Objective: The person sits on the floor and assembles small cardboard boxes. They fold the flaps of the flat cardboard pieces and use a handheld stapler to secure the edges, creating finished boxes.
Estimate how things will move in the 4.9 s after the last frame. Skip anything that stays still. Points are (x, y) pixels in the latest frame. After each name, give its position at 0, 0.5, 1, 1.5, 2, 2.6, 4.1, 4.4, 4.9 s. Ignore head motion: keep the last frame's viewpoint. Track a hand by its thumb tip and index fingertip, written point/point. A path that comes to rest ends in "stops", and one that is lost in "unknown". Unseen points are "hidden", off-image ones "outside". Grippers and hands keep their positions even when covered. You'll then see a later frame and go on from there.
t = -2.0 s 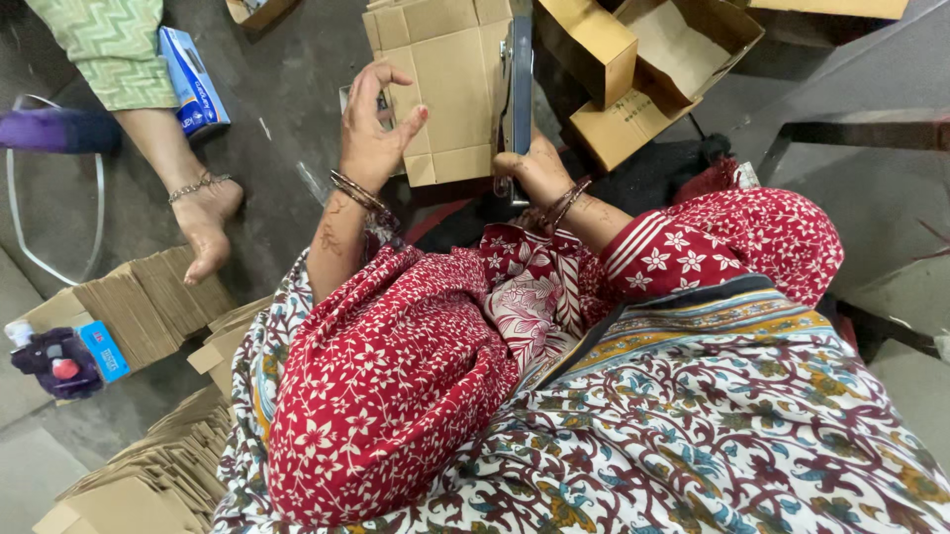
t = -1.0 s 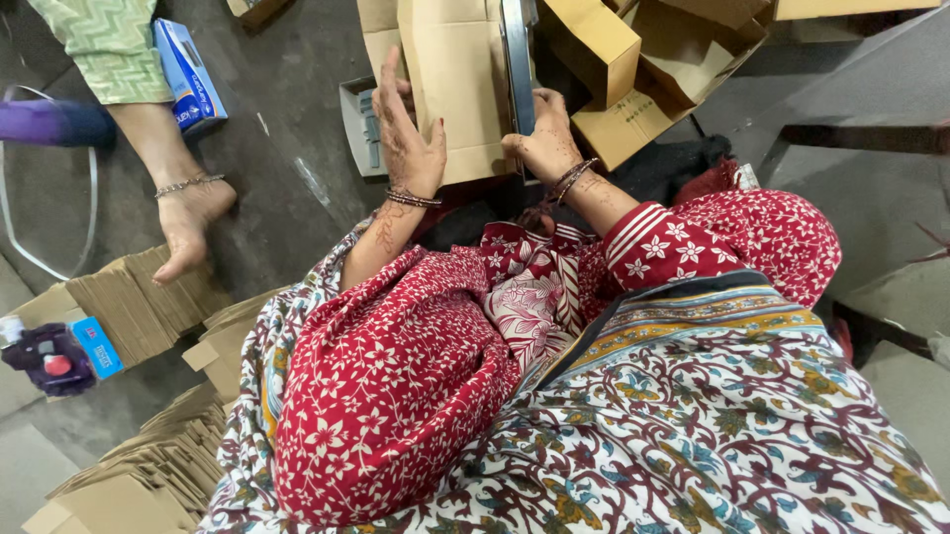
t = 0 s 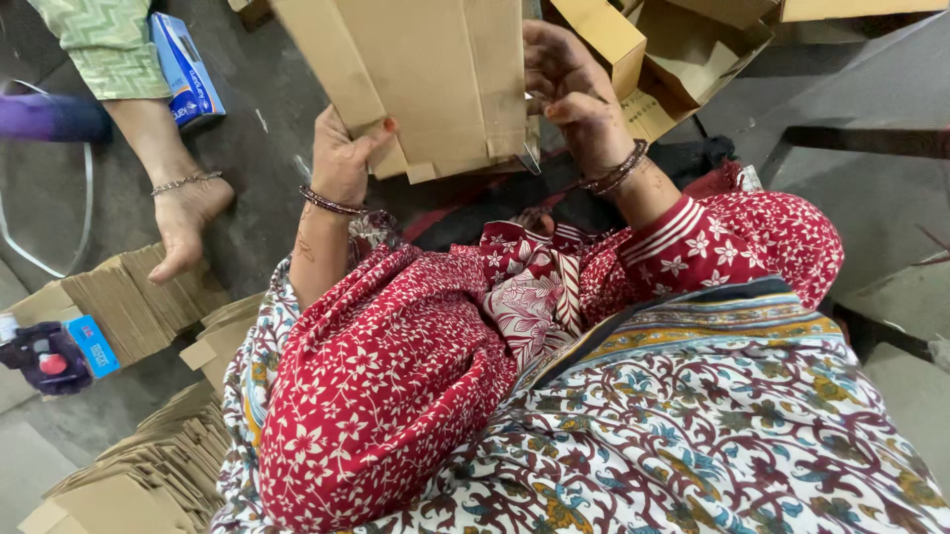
metal plier stapler: (531, 136) (531, 136) (531, 136) (531, 136) (483, 91) (487, 121) (449, 189) (466, 120) (481, 63)
brown cardboard box blank: (416, 74) (479, 152) (499, 175) (509, 178) (422, 149) (346, 129) (384, 141) (330, 104) (413, 44)
left hand: (393, 129)/(387, 107) (411, 107)/(402, 59) (475, 112)/(463, 63) (477, 130)/(509, 81) (320, 92)/(388, 58) (336, 152)/(341, 71) (402, 183)/(406, 111) (316, 103)/(295, 48) (303, 67)/(332, 41)
right hand: (549, 113)/(530, 43) (545, 81)/(540, 66) (489, 143)/(517, 78) (518, 116)/(530, 96) (492, 137)/(512, 78) (532, 184)/(483, 169) (464, 261)/(473, 260) (480, 193)/(472, 124) (514, 105)/(547, 21)

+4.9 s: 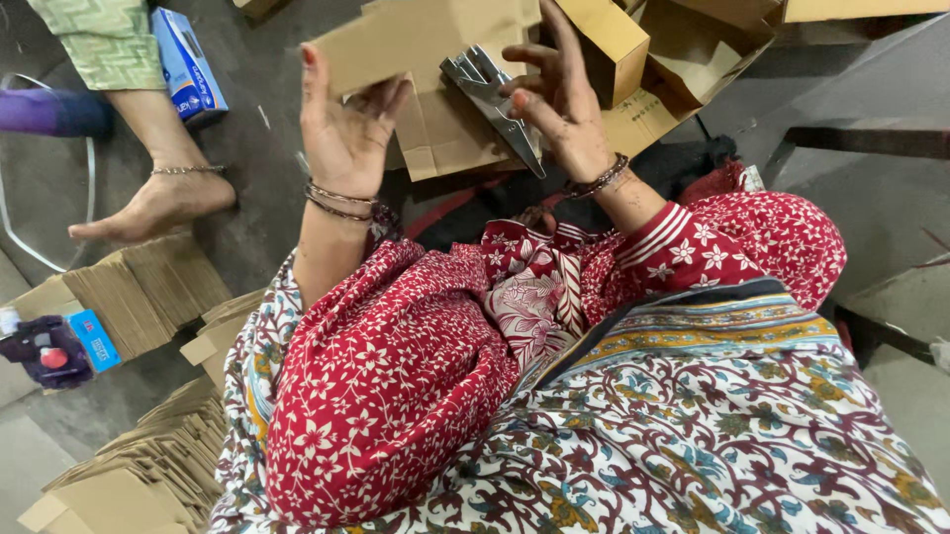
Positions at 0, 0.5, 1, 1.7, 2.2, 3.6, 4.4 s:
brown cardboard box blank: (416, 42) (491, 98) (498, 130) (491, 154) (485, 159) (482, 192) (502, 194)
left hand: (306, 63)/(335, 38) (454, 132)/(419, 45) (465, 126)/(444, 61) (450, 115)/(457, 90) (445, 116)/(446, 85) (461, 128)/(472, 121) (456, 126)/(523, 131)
right hand: (517, 103)/(550, 19) (550, 98)/(534, 34) (542, 93)/(521, 73) (515, 113)/(497, 78) (506, 123)/(531, 64) (477, 142)/(492, 124) (510, 121)/(516, 108)

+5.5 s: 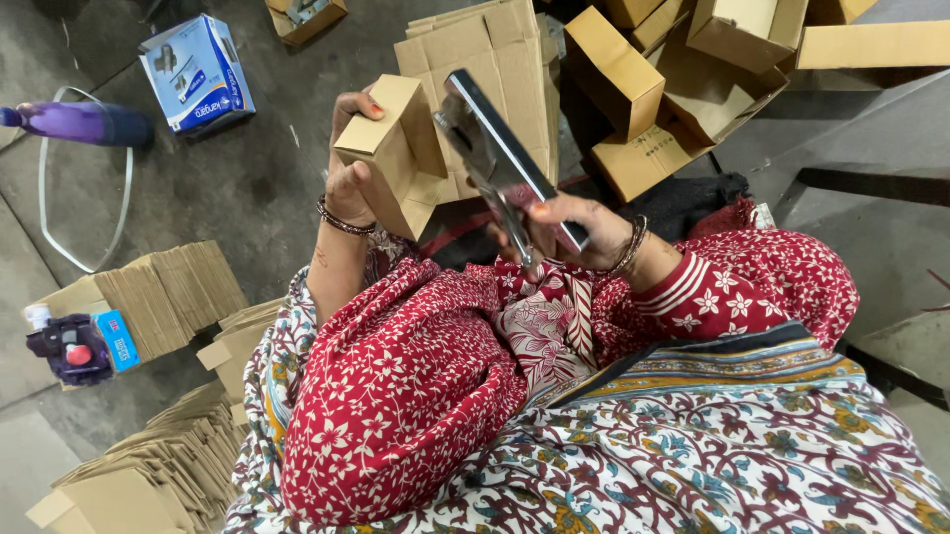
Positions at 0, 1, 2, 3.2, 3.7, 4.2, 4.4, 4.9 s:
metal plier stapler: (502, 160) (492, 168) (474, 210) (547, 196) (595, 183) (599, 187) (609, 186) (604, 180)
brown cardboard box blank: (393, 156) (413, 158) (421, 161) (593, 13) stops
left hand: (366, 171)/(375, 114) (414, 206)/(422, 159) (420, 196)/(429, 150) (535, 108)/(536, 29) (481, 149)/(506, 82) (461, 113)/(493, 48) (486, 120)/(508, 60) (505, 107)/(486, 45)
right hand: (540, 209)/(496, 213) (518, 243)/(491, 229) (499, 283)/(487, 258) (531, 207)/(516, 184) (571, 156)/(552, 148) (569, 152)/(560, 142) (579, 151)/(566, 137) (589, 166)/(586, 131)

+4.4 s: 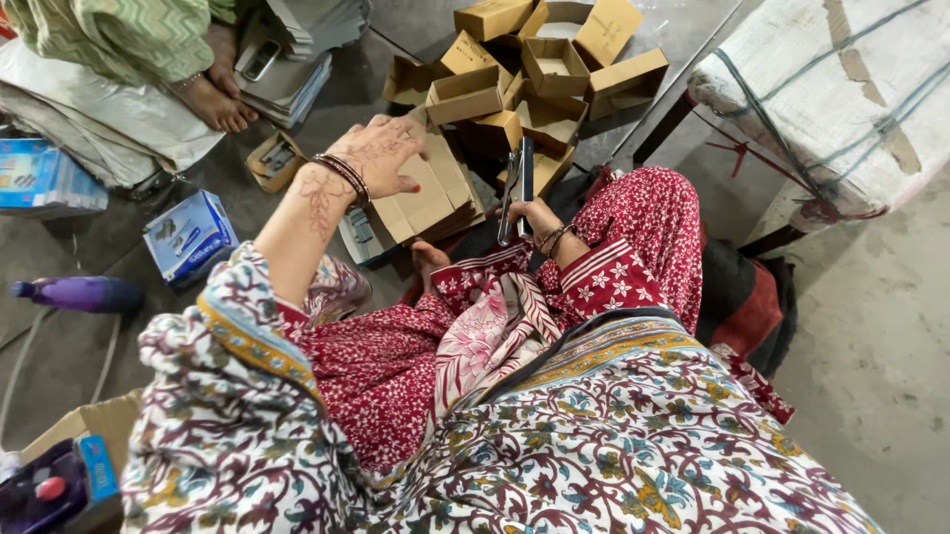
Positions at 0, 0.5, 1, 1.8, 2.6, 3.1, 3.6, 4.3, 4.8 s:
metal plier stapler: (518, 188) (517, 178) (478, 175) (476, 200) (490, 200) (504, 176) (472, 175) (415, 174) (415, 174)
brown cardboard box blank: (427, 185) (421, 173) (428, 190) (420, 206) (428, 200) (433, 196) (417, 190) (509, 261) (497, 269)
left hand: (422, 191)/(426, 153) (434, 192)/(410, 160) (452, 221)/(400, 183) (436, 234)/(384, 204) (426, 225)/(427, 209) (412, 220)/(414, 205) (405, 243)/(401, 224) (452, 236)/(452, 218) (460, 232)/(448, 208)
right hand: (497, 205)/(486, 205) (508, 210)/(497, 192) (481, 214)/(472, 185) (484, 250)/(479, 216) (493, 239)/(489, 218) (507, 213)/(512, 195) (479, 211)/(479, 167) (545, 205)/(536, 174) (497, 246)/(493, 203)

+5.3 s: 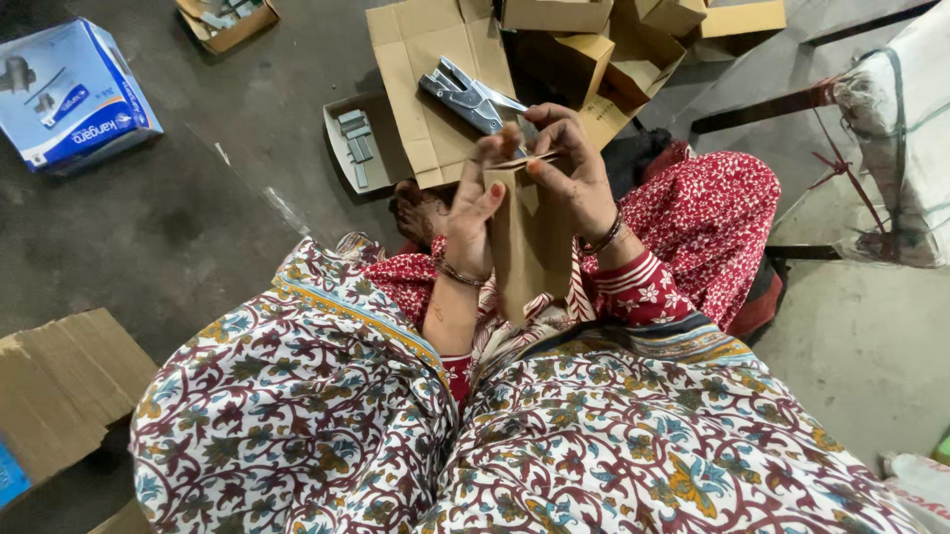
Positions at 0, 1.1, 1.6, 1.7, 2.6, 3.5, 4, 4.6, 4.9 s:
metal plier stapler: (469, 98) (513, 151) (564, 261) (566, 257) (555, 263) (574, 218) (571, 179) (632, 291) (601, 194)
brown cardboard box blank: (531, 237) (474, 209) (504, 214) (510, 216) (512, 228) (483, 134) (476, 122) stops
left hand: (497, 183)/(495, 136) (427, 224)/(449, 172) (484, 253)/(490, 200) (491, 255)/(495, 202) (513, 273)/(512, 220) (434, 144)/(402, 116) (558, 174)/(544, 139) (579, 240)/(599, 237) (570, 209)/(556, 177)
right hand: (527, 167)/(541, 156) (531, 189)/(507, 182) (568, 324)/(526, 297) (568, 319)/(528, 287) (536, 324)/(531, 311) (565, 266)/(583, 210) (550, 212)/(595, 144) (656, 292)/(581, 270) (615, 189)/(611, 166)

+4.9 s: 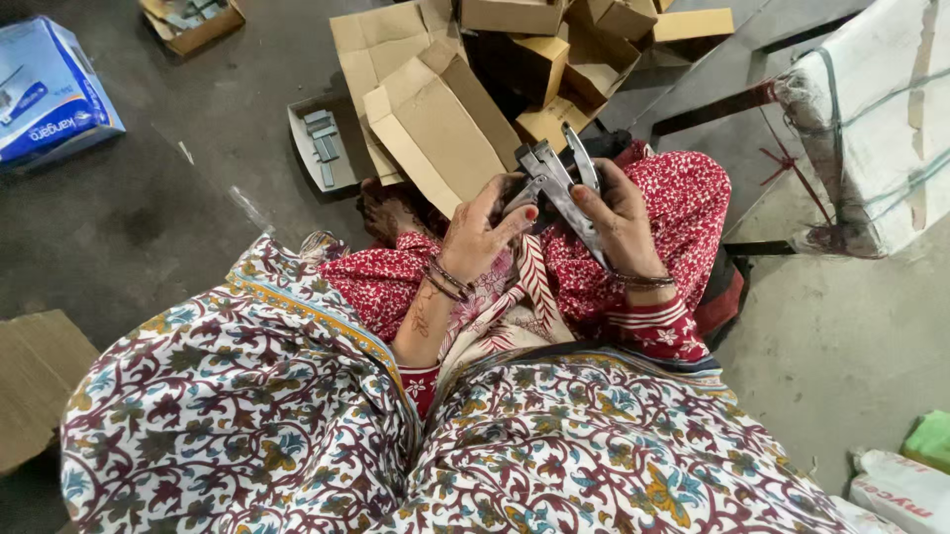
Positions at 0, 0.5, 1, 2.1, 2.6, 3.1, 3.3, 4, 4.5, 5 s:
metal plier stapler: (561, 190) (606, 195) (500, 183) (506, 123) (516, 125) (461, 157) (468, 150) (541, 162) (522, 178) (520, 123)
white tray of staples: (330, 144) (330, 144) (330, 144) (332, 131) (325, 162) (310, 174) stops
strip of staples: hidden hidden hidden hidden hidden hidden hidden hidden (579, 115) (524, 120)
left hand: (535, 208)/(523, 177) (522, 211)/(569, 171) (502, 173)/(514, 158) (514, 167)/(511, 136) (526, 170)/(523, 138) (456, 172)/(476, 139) (458, 180)/(490, 134) (531, 181)/(561, 117) (500, 145)/(526, 129) (524, 143)/(527, 125)
right hand: (580, 189)/(577, 167) (670, 107)/(642, 100) (528, 66)/(487, 57) (348, 177)/(339, 150) (363, 197)/(364, 180) (400, 134)/(397, 129) (493, 126)/(482, 106) (587, 116)/(588, 92) (593, 124)/(597, 105) (537, 125)/(536, 101)

